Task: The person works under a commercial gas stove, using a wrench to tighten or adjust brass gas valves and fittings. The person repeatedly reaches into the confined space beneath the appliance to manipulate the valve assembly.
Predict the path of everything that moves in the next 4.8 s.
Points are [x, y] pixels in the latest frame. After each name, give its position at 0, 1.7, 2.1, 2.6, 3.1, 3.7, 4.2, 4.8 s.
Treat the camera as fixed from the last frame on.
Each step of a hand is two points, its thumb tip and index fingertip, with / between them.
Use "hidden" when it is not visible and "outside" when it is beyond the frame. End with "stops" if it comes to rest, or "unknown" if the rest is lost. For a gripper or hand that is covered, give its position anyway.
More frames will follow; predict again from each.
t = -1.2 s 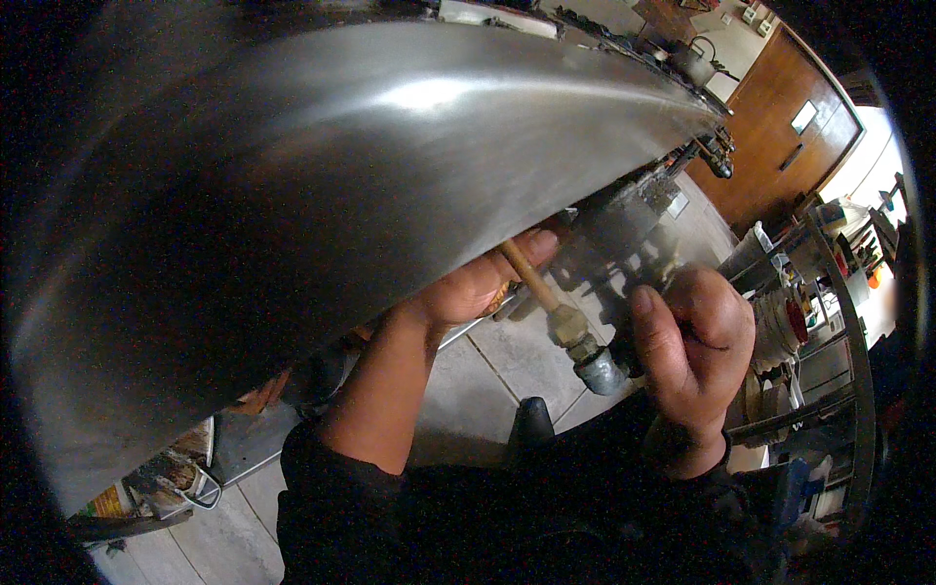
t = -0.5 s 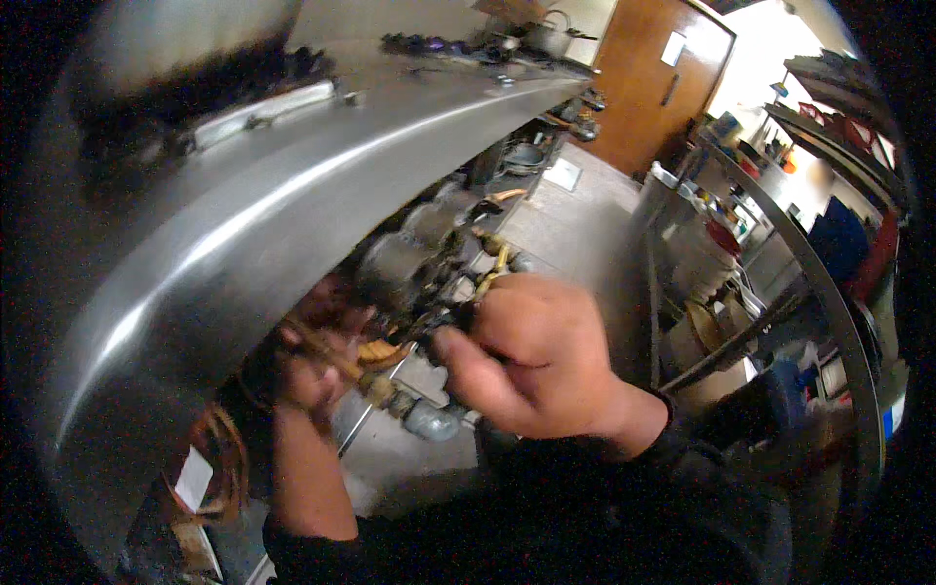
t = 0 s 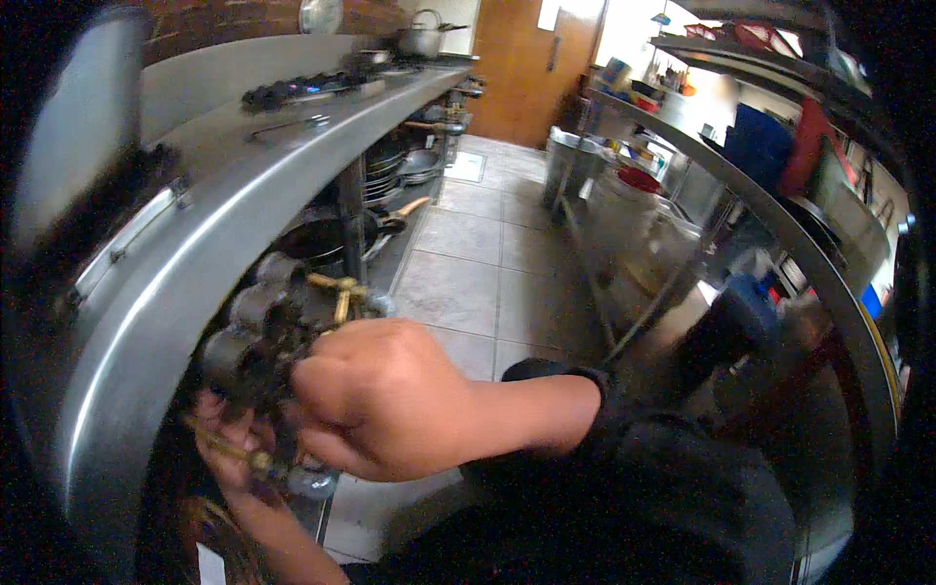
crumpled white paper wad: hidden hidden [263, 403] [372, 433] [365, 421] [357, 407] [370, 399] [496, 335]
left hand: [231, 418]/[222, 383] [240, 380]/[242, 362] [239, 389]/[239, 375] [358, 408]/[367, 403] [344, 417]/[358, 380] [371, 415]/[368, 396] [373, 411]/[373, 416] [249, 382]/[244, 370]
right hand: [307, 418]/[348, 404] [317, 392]/[356, 398] [418, 356]/[434, 363] [375, 452]/[374, 431] [400, 407]/[385, 406] [388, 412]/[384, 417] [396, 427]/[390, 427] [459, 346]/[447, 326]

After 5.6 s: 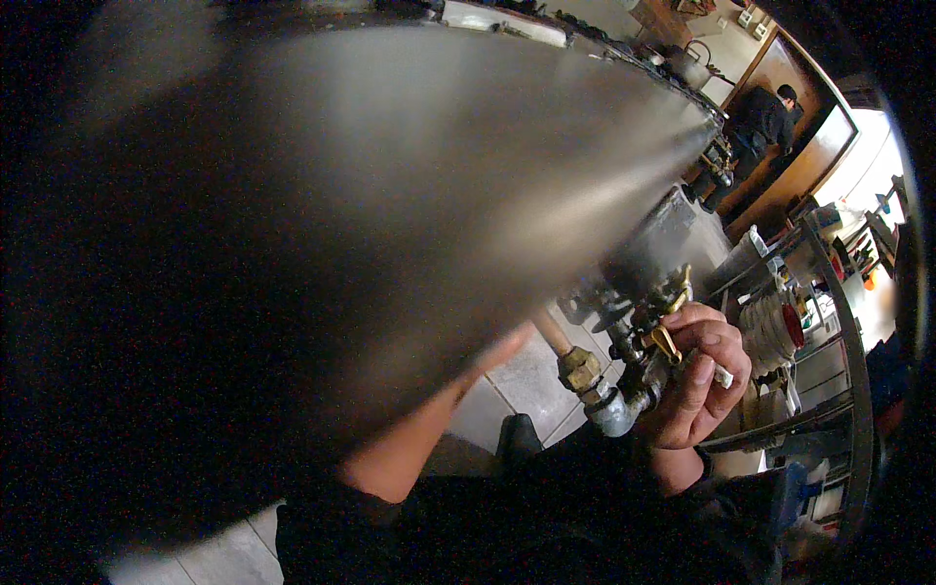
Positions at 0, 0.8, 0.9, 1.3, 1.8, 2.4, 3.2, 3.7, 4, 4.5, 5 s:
crumpled white paper wad: [721, 376] [722, 375] [722, 374] [721, 374] [723, 373] [718, 375] [720, 376] [716, 375] [720, 376] [721, 373] [708, 343]
left hand: [512, 242]/[528, 228] [453, 225]/[527, 215] [458, 222]/[530, 211] [454, 221]/[531, 213] [453, 229]/[525, 216] [543, 298]/[553, 238] [538, 272]/[548, 232] [533, 278]/[546, 235] [550, 283]/[560, 238] [551, 280]/[562, 240] [460, 226]/[509, 209]
right hand: [700, 360]/[705, 341] [702, 362]/[701, 338] [704, 361]/[699, 339] [704, 359]/[701, 336] [704, 359]/[702, 340] [693, 359]/[700, 339] [694, 362]/[700, 342] [691, 358]/[700, 340] [694, 360]/[704, 342] [696, 359]/[703, 338] [679, 326]/[685, 305]

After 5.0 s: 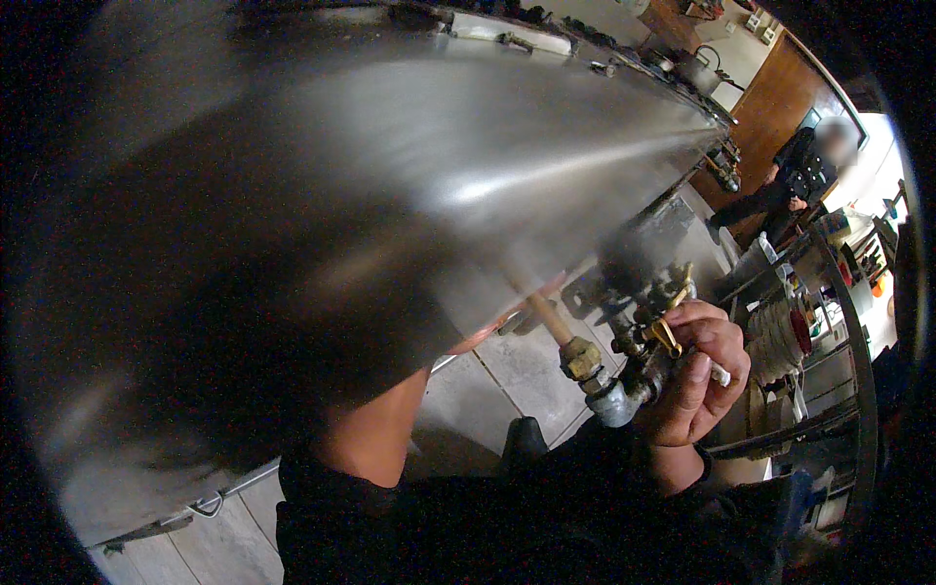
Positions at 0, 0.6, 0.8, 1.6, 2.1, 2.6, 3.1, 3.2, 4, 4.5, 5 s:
crumpled white paper wad: [720, 374] [733, 405] [733, 407] [650, 385] [615, 375] hidden hidden hidden [729, 394] [722, 396] [722, 396]
left hand: [485, 255]/[533, 237] [477, 253]/[520, 215] [503, 262]/[553, 217] [561, 349]/[569, 319] [578, 347]/[581, 335] [575, 348]/[580, 333] [536, 341]/[535, 320] [519, 339]/[514, 315] [547, 288]/[539, 260] [573, 284]/[563, 263] [436, 226]/[499, 198]
right hand: [693, 358]/[700, 339] [713, 392]/[717, 372] [711, 393]/[717, 371] [648, 336]/[638, 334] [627, 372]/[611, 345] [622, 361]/[610, 350] [638, 355]/[622, 349] [640, 352]/[623, 348] [723, 400]/[726, 370] [715, 400]/[716, 371] [714, 398]/[716, 368]

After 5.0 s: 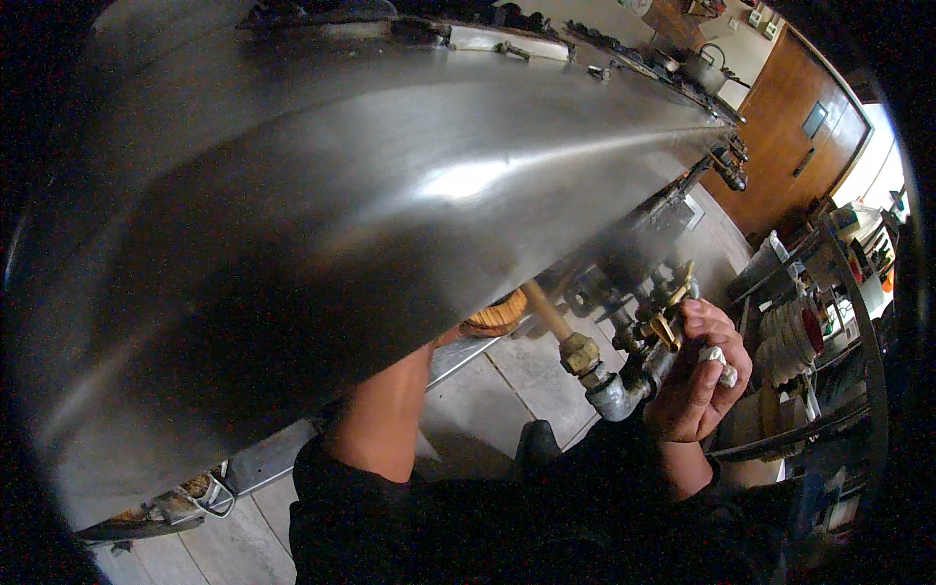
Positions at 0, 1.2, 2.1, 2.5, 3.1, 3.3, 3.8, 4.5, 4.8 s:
crumpled white paper wad: [718, 366] [718, 367] [718, 366] [718, 366] [718, 366] [716, 368] [717, 368] [719, 368] [724, 335]
left hand: [431, 200]/[491, 179] [470, 223]/[506, 199] [461, 223]/[494, 202] [476, 224]/[502, 209] [473, 217]/[500, 194] [469, 209]/[505, 191] [521, 267]/[524, 225] [480, 250]/[482, 212] [463, 260]/[463, 242]
right hand: [710, 366]/[710, 337] [712, 370]/[703, 339] [714, 371]/[707, 341] [711, 370]/[708, 343] [710, 368]/[707, 341] [709, 370]/[706, 342] [710, 372]/[708, 344] [709, 371]/[711, 340] [719, 331]/[718, 306]

